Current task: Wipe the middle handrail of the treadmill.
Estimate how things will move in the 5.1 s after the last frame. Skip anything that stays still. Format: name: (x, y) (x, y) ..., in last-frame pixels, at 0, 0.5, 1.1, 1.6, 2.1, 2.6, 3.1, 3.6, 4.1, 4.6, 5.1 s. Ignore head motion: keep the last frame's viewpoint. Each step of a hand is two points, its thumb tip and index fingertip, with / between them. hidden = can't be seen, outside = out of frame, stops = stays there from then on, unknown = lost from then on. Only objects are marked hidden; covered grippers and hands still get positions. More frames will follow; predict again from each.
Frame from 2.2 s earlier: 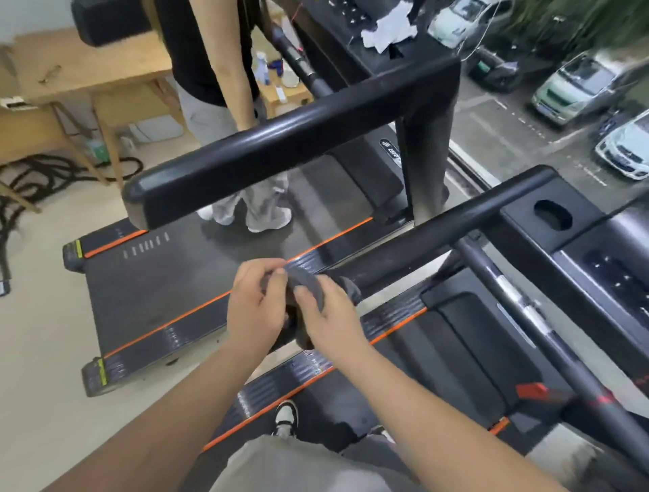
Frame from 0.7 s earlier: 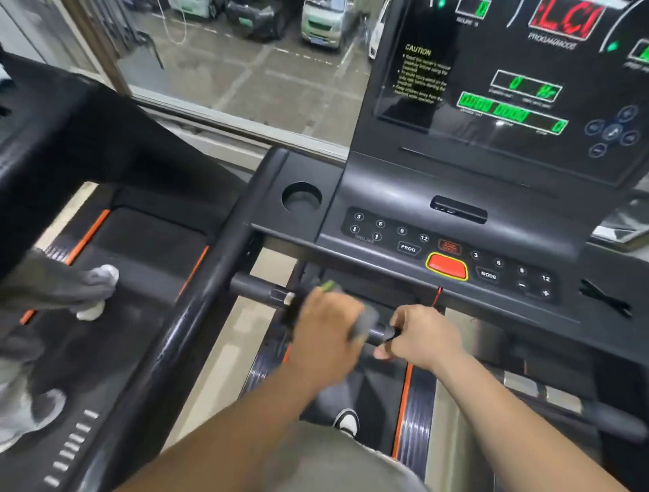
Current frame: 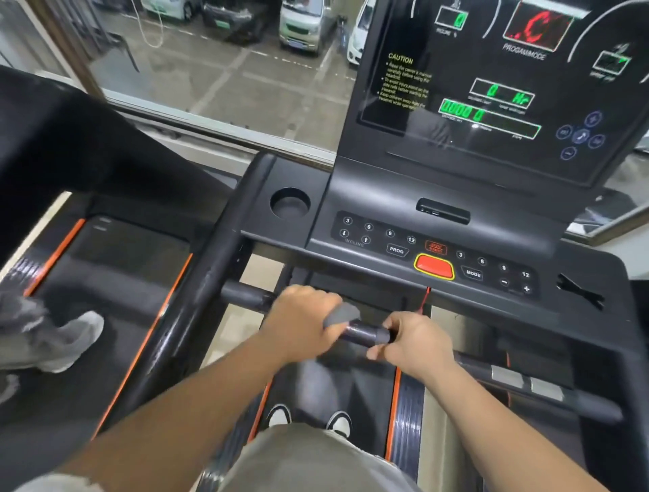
gray cleaning cloth: (341, 314) (360, 325) (337, 304) (349, 333) (260, 290) (269, 287) (281, 363) (328, 337) (369, 343) (415, 341) (398, 325)
left hand: (340, 322)/(337, 313) (355, 338)/(347, 323) (342, 304)/(324, 297) (344, 330)/(329, 331) (281, 300)/(268, 297) (267, 309)/(257, 300) (264, 344)/(260, 356) (368, 339)/(349, 335) (400, 351)/(385, 353) (424, 349)/(403, 332) (414, 360)/(397, 342)
right hand: (367, 351)/(385, 335) (367, 352)/(386, 332) (367, 353)/(387, 332) (358, 360)/(367, 322) (332, 342)/(346, 322) (329, 342)/(347, 325) (363, 343)/(367, 303) (413, 363)/(417, 344) (428, 370)/(427, 346) (445, 359)/(444, 350) (443, 358)/(444, 349)

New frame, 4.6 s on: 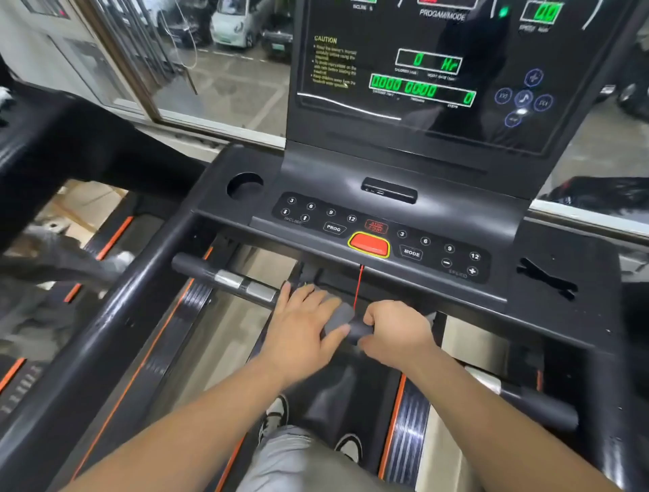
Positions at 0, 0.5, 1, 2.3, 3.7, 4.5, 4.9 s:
gray cleaning cloth: (339, 317) (326, 301) (317, 309) (315, 301) (101, 280) (87, 354) outside
left hand: (342, 324)/(332, 308) (337, 335)/(324, 317) (336, 342)/(316, 343) (327, 323)/(321, 306) (111, 303)/(96, 310) (80, 421)/(90, 404) outside
right hand: (368, 337)/(370, 329) (365, 335)/(369, 327) (366, 337)/(368, 325) (366, 339)/(367, 328) (160, 261)/(163, 256) (126, 349)/(110, 357) (83, 460)/(74, 465)

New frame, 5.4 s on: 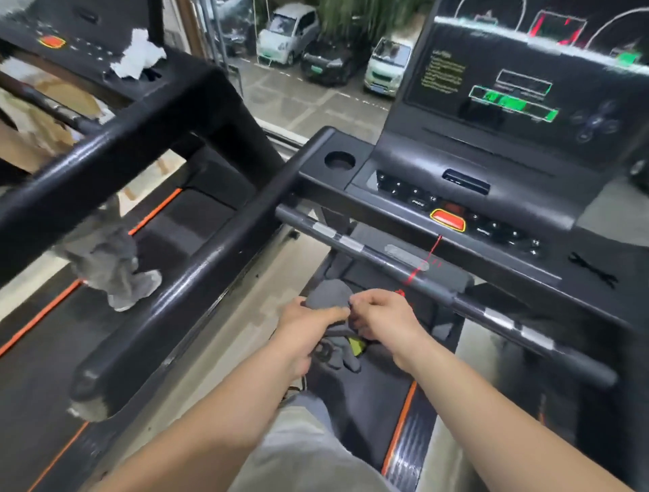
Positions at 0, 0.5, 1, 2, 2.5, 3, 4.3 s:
gray cleaning cloth: (332, 309) (402, 250) (465, 250) (489, 302) (483, 300) (481, 295) (505, 316)
left hand: (357, 309)/(338, 306) (400, 263)/(396, 246) (466, 263)/(453, 254) (492, 288)/(468, 296) (489, 311)/(466, 305) (476, 311)/(464, 304) (509, 310)/(489, 303)
right hand: (357, 305)/(352, 315) (443, 292)/(456, 282) (483, 320)/(503, 322) (508, 324)/(508, 321) (510, 324)/(506, 317) (506, 324)/(504, 308) (535, 356)/(543, 337)

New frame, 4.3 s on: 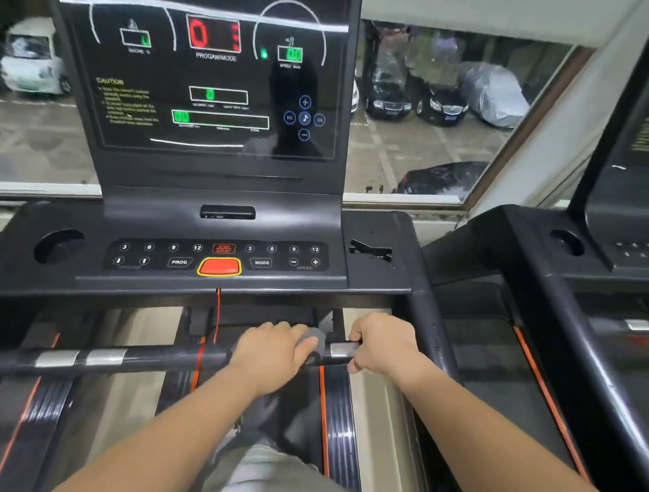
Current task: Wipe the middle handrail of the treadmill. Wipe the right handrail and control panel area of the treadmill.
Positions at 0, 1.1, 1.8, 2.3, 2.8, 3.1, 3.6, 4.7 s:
gray cleaning cloth: (313, 342) (301, 338) (321, 338) (324, 342) (325, 337) (284, 344) (340, 337) (399, 340)
left hand: (310, 338)/(299, 332) (302, 374)/(290, 352) (325, 333)/(304, 329) (321, 326)/(304, 341) (344, 338)/(309, 339) (279, 392)/(277, 352) (349, 392)/(347, 353) (404, 331)/(391, 328)
right hand: (349, 370)/(353, 342) (350, 365)/(354, 340) (347, 364)/(353, 337) (348, 364)/(354, 341) (347, 367)/(357, 349) (319, 358)/(328, 345) (385, 334)/(370, 322) (429, 362)/(456, 355)

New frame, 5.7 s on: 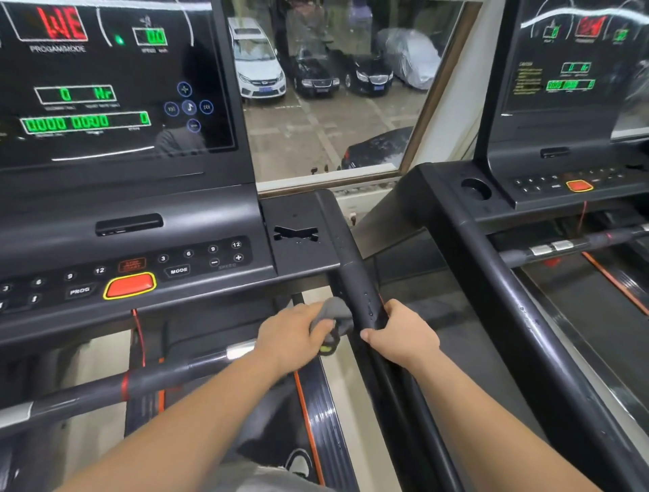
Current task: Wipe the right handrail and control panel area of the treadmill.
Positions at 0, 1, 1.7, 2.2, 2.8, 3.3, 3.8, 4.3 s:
gray cleaning cloth: (334, 319) (341, 310) (299, 366) (321, 362) (234, 330) (282, 315) (327, 316) (331, 312)
left hand: (328, 320)/(327, 308) (328, 308)/(319, 309) (284, 362)/(292, 357) (311, 359)/(314, 356) (218, 347)/(205, 361) (276, 324)/(266, 318) (331, 347)/(329, 320) (336, 354)/(333, 331)
right hand: (364, 329)/(382, 320) (363, 328)/(382, 319) (316, 327)/(313, 326) (359, 326)/(376, 300) (307, 332)/(309, 326) (303, 334)/(304, 322) (359, 320)/(376, 311) (364, 317)/(375, 305)

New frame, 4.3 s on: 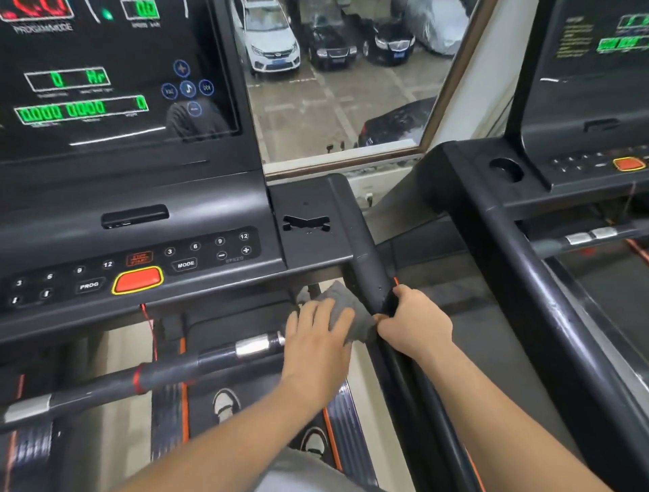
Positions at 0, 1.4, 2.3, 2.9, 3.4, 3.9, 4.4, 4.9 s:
gray cleaning cloth: (343, 308) (316, 226) (327, 231) (315, 193) (313, 213) (339, 215) (335, 216) (328, 252)
left hand: (347, 352)/(345, 328) (325, 251)/(325, 224) (312, 265)/(327, 240) (308, 210)/(316, 195) (307, 240)/(307, 220) (333, 242)/(337, 217) (327, 242)/(333, 220) (322, 282)/(322, 259)
right hand: (378, 315)/(390, 301) (341, 250)/(360, 234) (345, 253)/(365, 231) (342, 252)/(363, 231) (341, 252)/(366, 232) (342, 251)/(367, 216) (337, 249)/(353, 225) (341, 251)/(360, 219)

